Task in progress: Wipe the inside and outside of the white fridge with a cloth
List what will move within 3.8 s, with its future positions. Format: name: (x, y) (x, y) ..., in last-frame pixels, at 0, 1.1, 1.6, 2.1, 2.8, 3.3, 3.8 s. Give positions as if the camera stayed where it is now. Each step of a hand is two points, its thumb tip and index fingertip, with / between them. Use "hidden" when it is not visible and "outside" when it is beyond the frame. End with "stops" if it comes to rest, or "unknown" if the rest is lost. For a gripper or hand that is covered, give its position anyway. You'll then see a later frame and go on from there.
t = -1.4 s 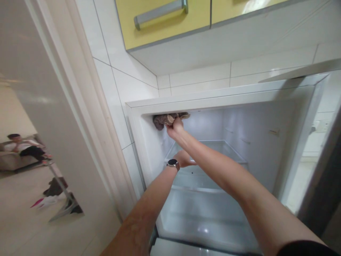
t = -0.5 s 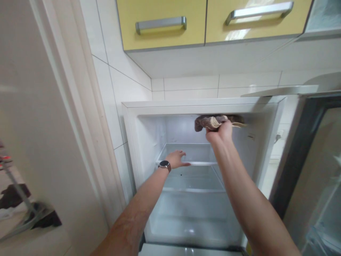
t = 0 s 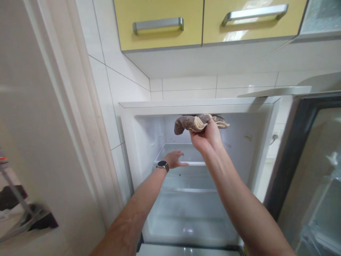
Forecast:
brown and beige cloth: (198, 123) (210, 108) (180, 119) (219, 124) (214, 128) (201, 140) (194, 149)
right hand: (202, 115)/(202, 114) (196, 121)/(200, 109) (181, 130)/(178, 122) (210, 125)/(225, 119) (206, 132)/(218, 126) (201, 140)/(203, 137) (201, 137)/(205, 140)

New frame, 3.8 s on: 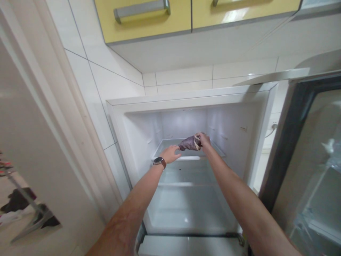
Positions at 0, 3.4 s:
brown and beige cloth: (192, 143) (170, 113)
left hand: (181, 154)/(181, 150) (157, 110)/(165, 103)
right hand: (198, 131)/(202, 134) (208, 146)/(208, 148)

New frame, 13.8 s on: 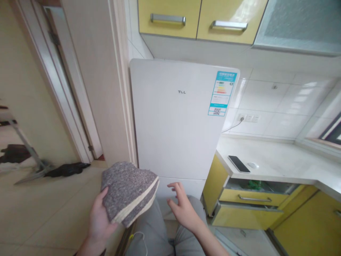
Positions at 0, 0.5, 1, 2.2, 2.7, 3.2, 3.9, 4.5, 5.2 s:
brown and beige cloth: (128, 191) (161, 201) (192, 204) (192, 182) (197, 182) (201, 182) (210, 114) (226, 81) (210, 128)
left hand: (113, 190)/(118, 180) (145, 194)/(150, 188) (162, 192)/(163, 189) (184, 188)/(184, 179) unknown

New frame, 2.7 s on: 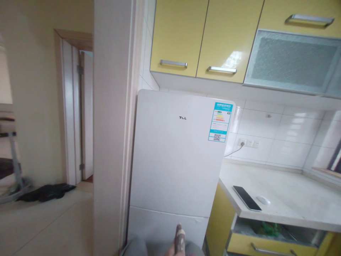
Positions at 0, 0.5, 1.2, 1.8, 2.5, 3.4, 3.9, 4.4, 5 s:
brown and beige cloth: (198, 223) (204, 223) (210, 139) (224, 111) (211, 153) (195, 124) (181, 144) (199, 105) (185, 142)

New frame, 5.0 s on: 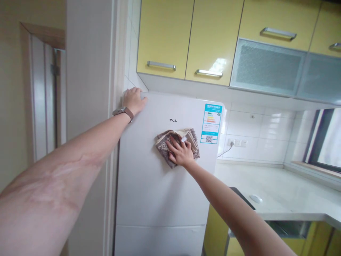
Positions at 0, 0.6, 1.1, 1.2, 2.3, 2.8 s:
brown and beige cloth: (177, 146) (176, 167) (214, 118) (211, 131) (170, 117) (141, 150)
left hand: (146, 98)/(144, 92) (146, 98)/(145, 92) (147, 96)/(144, 92) (146, 97)/(143, 92) (146, 94)/(143, 92) (141, 92)/(145, 97)
right hand: (170, 153)/(166, 141) (177, 177)/(167, 176) (206, 120)/(210, 109) (203, 136)/(206, 125) (163, 125)/(161, 110) (139, 159)/(128, 157)

